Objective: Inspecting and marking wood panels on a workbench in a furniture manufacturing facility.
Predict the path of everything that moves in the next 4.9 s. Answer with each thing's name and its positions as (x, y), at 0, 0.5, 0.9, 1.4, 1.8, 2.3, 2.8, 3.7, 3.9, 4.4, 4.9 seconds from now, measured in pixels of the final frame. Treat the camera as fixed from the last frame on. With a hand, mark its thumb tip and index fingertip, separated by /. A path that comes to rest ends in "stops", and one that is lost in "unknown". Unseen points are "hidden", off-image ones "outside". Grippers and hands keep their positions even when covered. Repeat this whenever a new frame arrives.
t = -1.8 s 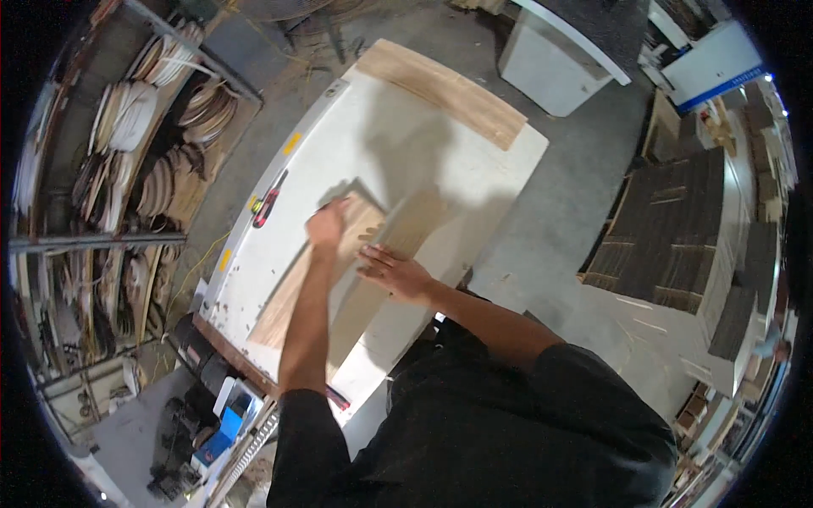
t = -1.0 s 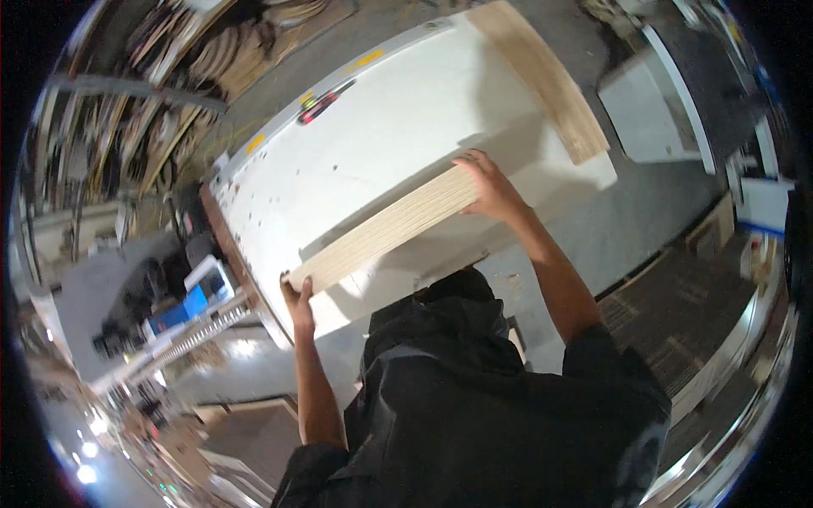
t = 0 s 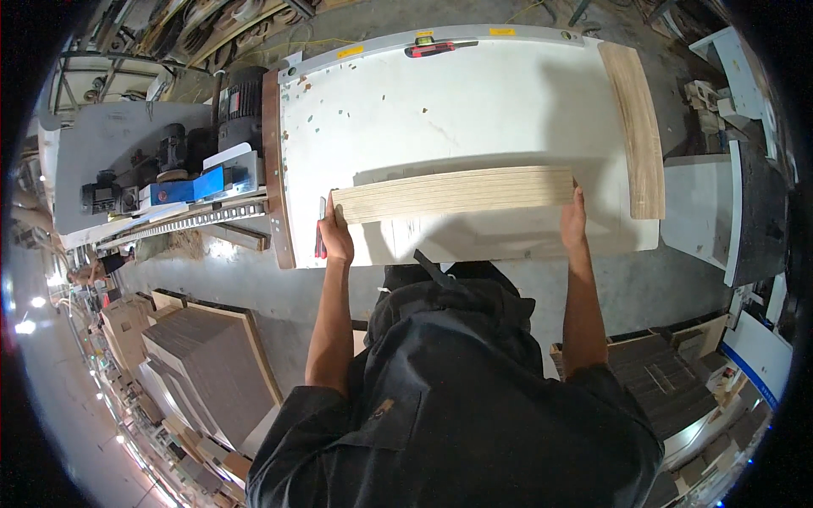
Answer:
stack of wood panels: (453, 193) (464, 190) (465, 193) (525, 175) (383, 184) (371, 259) (421, 240) (422, 230) (424, 231) (421, 231) (404, 247)
left hand: (327, 211)/(333, 193) (416, 221)/(385, 164) (475, 208)/(478, 167) (491, 221)/(484, 162) (439, 260)/(404, 218) (429, 267)/(411, 250) (404, 310)/(350, 298) (364, 320)/(354, 292) stops
right hand: (579, 187)/(565, 171) (594, 191)/(575, 175) (567, 233)/(560, 223) (502, 235)/(507, 194) (480, 253)/(456, 169) (425, 256)/(380, 224) (450, 229)/(408, 218) (506, 96)/(496, 88) (506, 94)/(498, 89) (502, 99)/(494, 90) (420, 299)/(364, 256)

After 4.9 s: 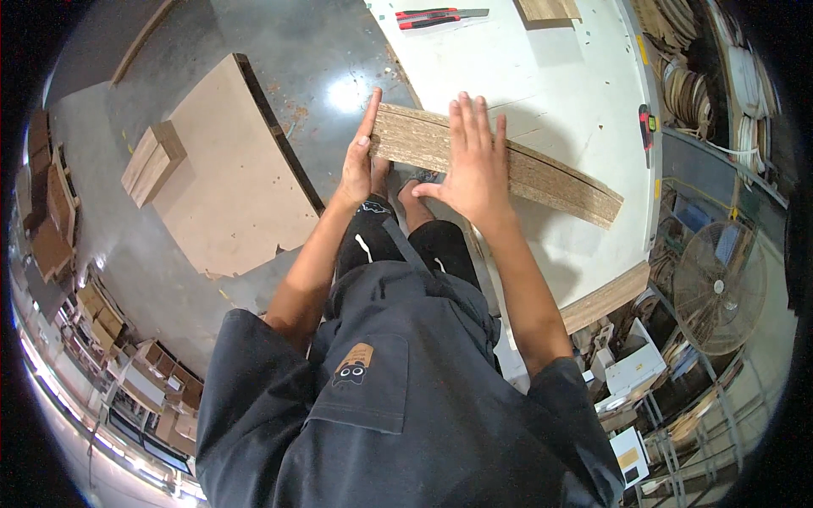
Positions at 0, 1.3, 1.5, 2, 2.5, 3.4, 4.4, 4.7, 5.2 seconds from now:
stack of wood panels: (506, 163) (454, 150) (451, 149) (441, 142) (436, 142) hidden (435, 143) stops
red and black utility knife: (437, 17) (345, 83) (354, 161) (388, 164) (390, 149) (386, 160) (387, 154) (390, 144) (392, 140)
left hand: (368, 134)/(381, 91) (354, 89)/(350, 79) (352, 166)/(362, 155) (381, 168)/(392, 153) (384, 152)/(397, 138) (376, 162)/(391, 149) (381, 154)/(394, 143) (383, 144)/(397, 134) (385, 140)/(399, 129)
right hand: (418, 190)/(460, 100) (436, 165)/(455, 121) (441, 171)/(463, 122) (440, 169)/(464, 116) (431, 168)/(466, 117) unknown

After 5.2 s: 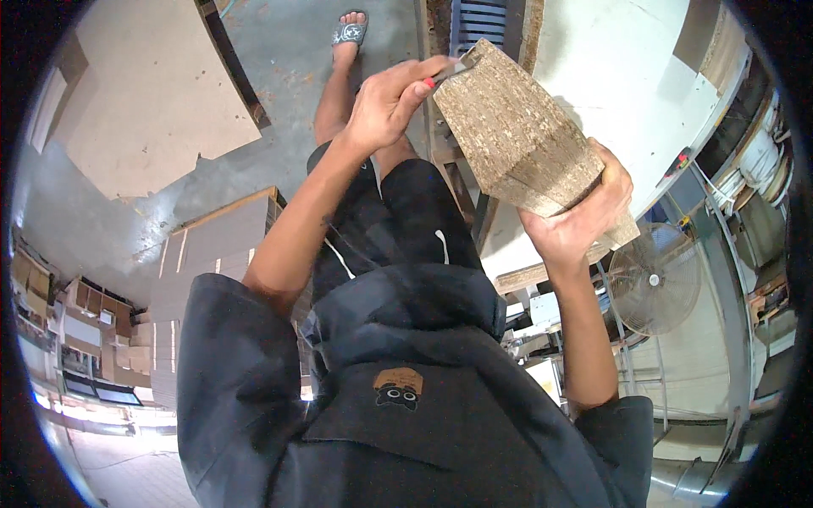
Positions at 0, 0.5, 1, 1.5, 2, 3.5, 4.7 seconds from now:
stack of wood panels: (531, 140) (533, 136) (535, 135) (536, 132) (534, 132) (543, 128) (570, 181)
red and black utility knife: (434, 80) (443, 70) (452, 68) (454, 70) (488, 42) (430, 106) (582, 28)
left hand: (432, 83)/(447, 62) (438, 77)/(455, 55) (444, 73)/(460, 51) (448, 73)/(464, 53) (477, 47)/(491, 28) (423, 112)/(441, 85) outside
right hand: (515, 181)/(598, 140) (515, 179)/(603, 140) (516, 183)/(603, 141) (517, 182)/(606, 145) (520, 181)/(606, 144) (523, 176)/(613, 145) (492, 143)/(540, 97)

